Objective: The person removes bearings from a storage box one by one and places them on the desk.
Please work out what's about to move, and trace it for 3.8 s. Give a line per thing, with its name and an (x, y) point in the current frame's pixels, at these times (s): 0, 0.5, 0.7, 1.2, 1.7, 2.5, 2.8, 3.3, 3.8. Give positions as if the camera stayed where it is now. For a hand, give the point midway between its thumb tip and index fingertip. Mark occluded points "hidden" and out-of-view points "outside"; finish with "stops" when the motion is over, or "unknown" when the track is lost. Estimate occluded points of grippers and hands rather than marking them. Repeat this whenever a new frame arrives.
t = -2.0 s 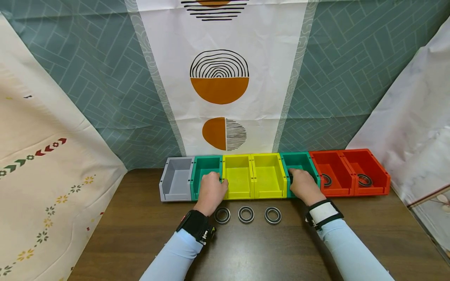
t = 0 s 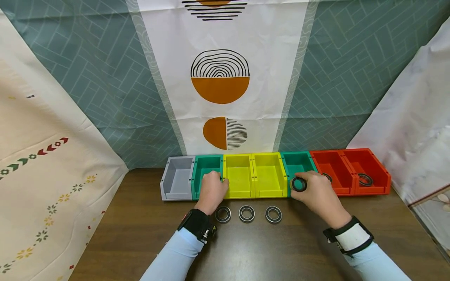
black and silver ring bearing: (299, 184) (295, 205) (295, 210) (294, 213) stops
right hand: (292, 184) (289, 207) (289, 213) (288, 217) (287, 217) (294, 187) (309, 169) (324, 170) (322, 175)

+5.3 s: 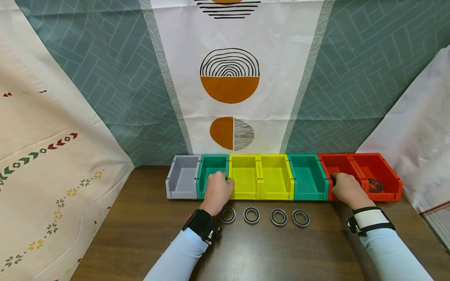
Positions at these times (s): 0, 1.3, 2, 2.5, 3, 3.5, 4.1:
black and silver ring bearing: (335, 180) (340, 176) (341, 174) (336, 186) (330, 198) (325, 209) (324, 216)
right hand: (330, 182) (336, 175) (334, 173) (329, 185) (324, 198) (319, 208) (317, 218)

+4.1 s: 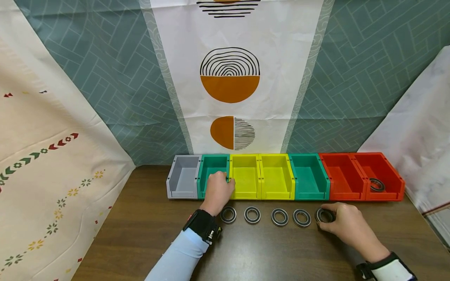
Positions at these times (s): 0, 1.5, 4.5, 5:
black and silver ring bearing: (377, 185) (377, 185) (376, 181) (382, 173)
right hand: (318, 218) (339, 191) (369, 185) (377, 172)

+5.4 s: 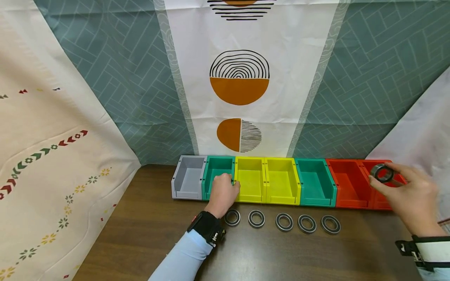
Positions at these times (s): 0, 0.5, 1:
black and silver ring bearing: (382, 173) (364, 192) hidden
right hand: (379, 172) (361, 193) unknown

